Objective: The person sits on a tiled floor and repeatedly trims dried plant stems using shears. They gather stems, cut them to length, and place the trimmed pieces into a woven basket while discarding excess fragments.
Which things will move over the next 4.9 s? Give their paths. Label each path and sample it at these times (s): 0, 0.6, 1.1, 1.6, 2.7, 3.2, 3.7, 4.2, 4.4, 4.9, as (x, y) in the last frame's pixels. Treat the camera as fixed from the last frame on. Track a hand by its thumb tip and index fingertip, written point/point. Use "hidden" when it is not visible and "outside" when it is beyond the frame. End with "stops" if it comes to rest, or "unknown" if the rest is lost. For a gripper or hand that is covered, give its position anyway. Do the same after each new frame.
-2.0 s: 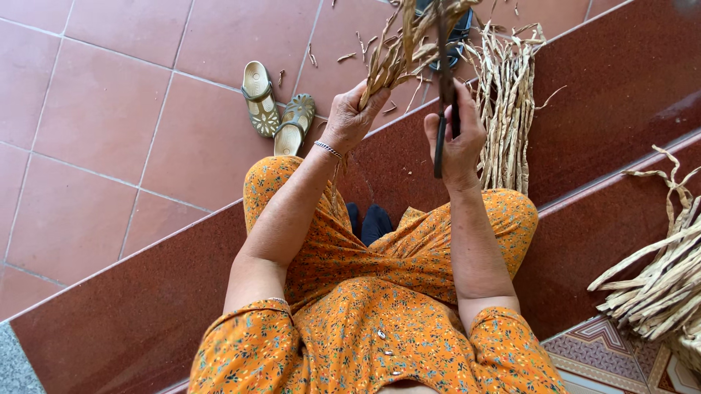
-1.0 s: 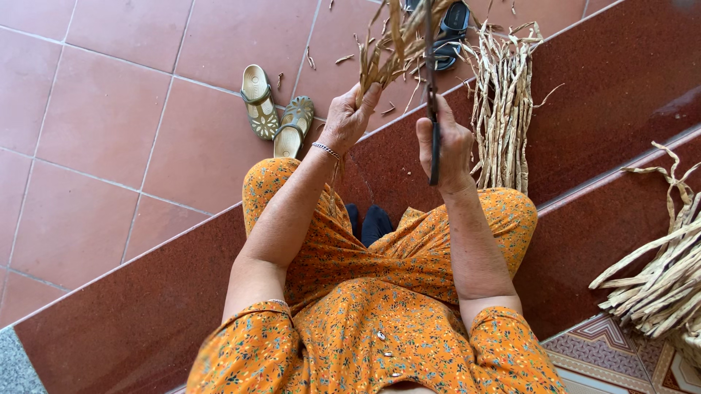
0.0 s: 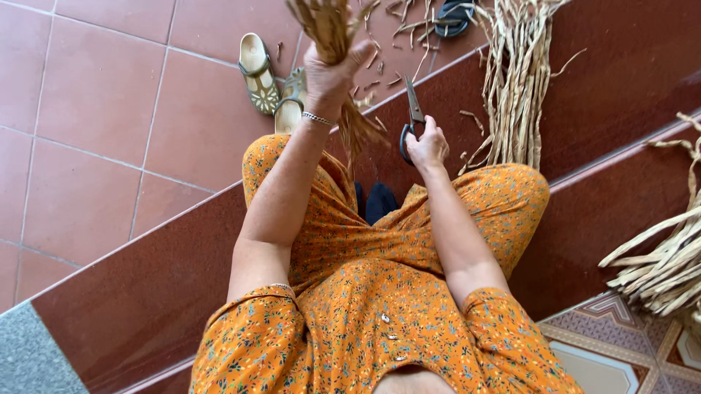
black-handled metal shears: (415, 116) (407, 142) (426, 140) stops
bunch of dried plant stems: (337, 66) (298, 60) (349, 72) (348, 61) (672, 248) hidden hidden hidden hidden hidden
bunch of dried plant stems: hidden hidden hidden hidden hidden hidden hidden (524, 87) (528, 98) (583, 106)
left hand: (362, 45)/(356, 45) (288, 20)/(309, 21) (356, 30)/(366, 43) (364, 24)/(360, 40) (383, 91)/(381, 69) (390, 97)/(389, 71) (403, 89)/(401, 62) (398, 94)/(400, 67) (400, 95)/(403, 70) (406, 97)/(410, 75)
right hand: (406, 132)/(428, 117) (409, 160)/(417, 153) (373, 136)/(408, 78) (382, 154)/(400, 126) (647, 232)/outside (607, 229)/outside (559, 154)/(574, 146) (500, 134)/(532, 124) (512, 130)/(525, 125) (563, 113)/(571, 102)

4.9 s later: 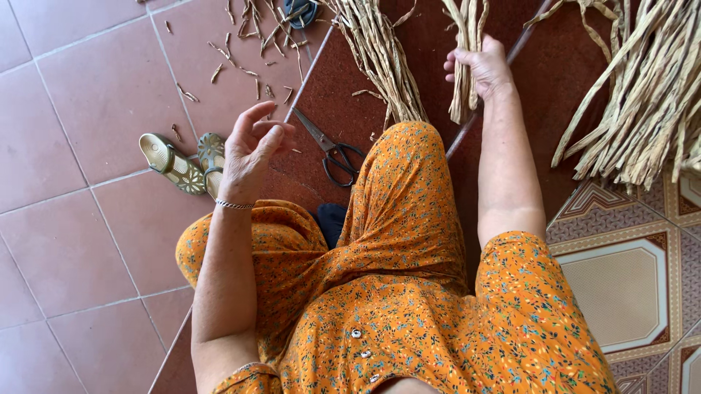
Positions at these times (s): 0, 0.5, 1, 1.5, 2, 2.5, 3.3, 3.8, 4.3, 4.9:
bunch of dried plant stems: (469, 33) (471, 41) (494, 39) (398, 86) (375, 100) (367, 80) (293, 124) (290, 127) (283, 122) (230, 102)
bundle of curly dried stems: (380, 57) (380, 57) (380, 57) (380, 57) (380, 57) (380, 57) (380, 57) (380, 57) (380, 57) (422, 6)
left hand: (278, 130)/(274, 107) (299, 122)/(302, 109) (293, 114)/(296, 102) (314, 125)/(322, 113) (295, 128)/(317, 120) (322, 123)/(310, 110) (282, 100)/(286, 97) (278, 104)/(280, 101) (289, 107)/(293, 115) (226, 84)/(241, 87)
right hand: (454, 49)/(457, 35) (467, 73)/(467, 68) (487, 40)/(477, 38) (379, 94)/(383, 77) (344, 122)/(340, 106) (335, 137)/(338, 131) (327, 147)/(326, 141) (352, 110)/(348, 112) (388, 60)/(420, 12) (437, 57)/(453, 38)

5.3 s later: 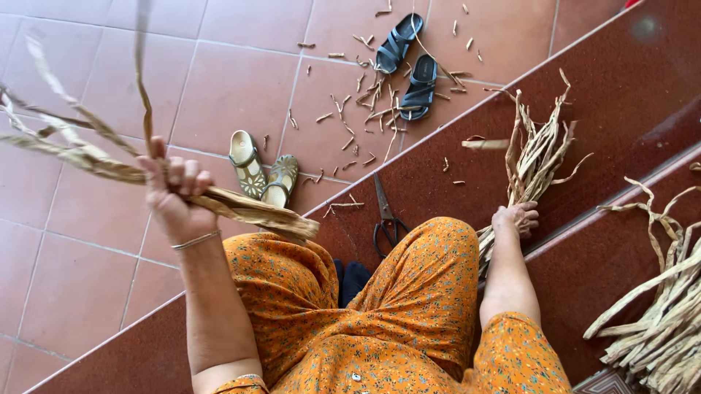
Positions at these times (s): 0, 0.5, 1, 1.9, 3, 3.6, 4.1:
bunch of dried plant stems: (159, 178) (249, 172) (274, 162) (280, 186) (319, 176) (303, 181) (291, 173)
bundle of curly dried stems: (531, 170) (499, 209) stops
left hand: (147, 159)/(171, 139) (266, 170)/(274, 169) (293, 173)/(293, 167) (301, 183)/(309, 179) (350, 191)/(359, 184) (309, 170)/(314, 161) (263, 151)/(288, 142)
right hand: (502, 205)/(542, 199) (339, 231)/(343, 191) (331, 229)/(332, 223) (344, 226)/(335, 211) (342, 221)/(342, 200) (341, 255)/(340, 257) (335, 265)/(334, 262)

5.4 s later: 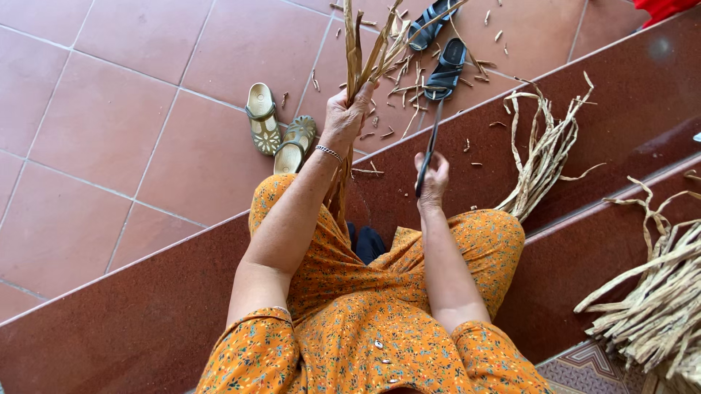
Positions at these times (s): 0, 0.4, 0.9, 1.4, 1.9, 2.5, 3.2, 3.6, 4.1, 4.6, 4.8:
black-handled metal shears: (428, 153) (452, 99) (449, 102) (431, 122) (409, 107) (435, 104) (479, 71) (467, 74) (461, 56) (523, 86) (490, 93)
bunch of dried plant stems: (353, 98) (367, 103) (367, 107) (369, 106) (382, 109) (385, 102) (395, 112) (395, 112) (399, 115) (368, 108) (358, 105)
left hand: (368, 85)/(378, 85) (383, 98)/(385, 107) (384, 102)/(392, 104) (385, 101)/(387, 103) (395, 109)/(391, 95) (390, 107)/(388, 94) (399, 124)/(396, 103) (399, 125)/(395, 102) (402, 129)/(394, 99) (381, 104)/(388, 99) (365, 97)/(382, 95)
right hand: (419, 155)/(431, 152) (442, 129)/(457, 100) (433, 131)/(442, 105) (405, 154)/(437, 107) (391, 135)/(419, 101) (450, 133)/(417, 102) (515, 87)/(452, 69) (474, 95)/(453, 66) (441, 88)/(473, 58) (525, 103)/(508, 68) (504, 107)/(482, 84)

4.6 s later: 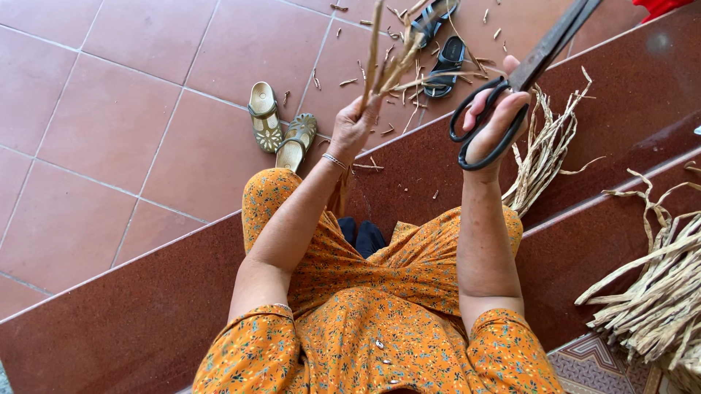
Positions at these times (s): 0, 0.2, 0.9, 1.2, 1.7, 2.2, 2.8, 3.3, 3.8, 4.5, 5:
black-handled metal shears: (519, 81) (485, 88) (501, 79) (459, 109) (411, 142) (396, 116) (437, 127) (426, 169) (413, 180) (420, 190) (420, 190)
bunch of dried plant stems: (365, 104) (354, 101) (354, 111) (349, 111) (350, 107) (352, 102) (344, 102) (324, 93) (319, 103) (334, 104) (617, 240)
left hand: (378, 100)/(384, 95) (361, 93)/(379, 91) (374, 107)/(380, 109) (359, 93)/(374, 106) (368, 94)/(372, 96) (363, 92)/(370, 97) (361, 87)/(365, 91) (335, 74)/(349, 81) (317, 64)/(335, 71) (336, 70)/(336, 73) (381, 117)/(372, 92)
right hand: (521, 98)/(504, 63) (500, 103)/(479, 79) (508, 90)/(481, 78) (456, 119)/(445, 113) (396, 163)/(415, 123) (387, 139)/(397, 114) (422, 134)/(423, 122) (415, 175)/(428, 172) (406, 186)/(417, 184) (369, 197)/(385, 168) (603, 238)/(610, 238)

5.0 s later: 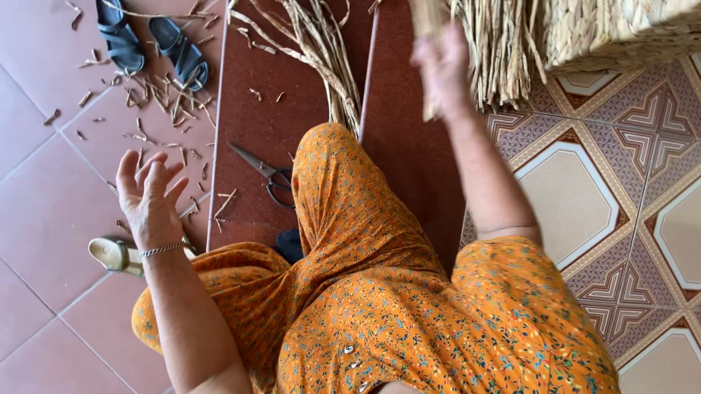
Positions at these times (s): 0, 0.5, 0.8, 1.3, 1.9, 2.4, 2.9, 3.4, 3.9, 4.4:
bunch of dried plant stems: (429, 27) (512, 28) hidden hidden hidden hidden hidden hidden hidden hidden
bundle of curly dried stems: (324, 57) (324, 57) (324, 57) (324, 57) (343, 45) (339, 45) (342, 49) (340, 41) (329, 32) (323, 39)
left hand: (156, 166)/(133, 151) (166, 170)/(150, 156) (168, 170)/(154, 155) (168, 170)/(153, 153) (174, 175)/(154, 157) (185, 176)/(164, 157) (192, 174)/(173, 154) (193, 174)/(178, 155) (199, 173)/(188, 158) (205, 169)/(199, 156)
right hand: (418, 38)/(424, 30) (507, 46)/(529, 21) (487, 41)/(530, 2) (476, 47)/(515, 9) (336, 88)/(357, 57) (353, 84)/(355, 75) (349, 81)/(362, 67) (352, 97)/(372, 82) (357, 92)/(362, 87) (359, 91)/(359, 86)

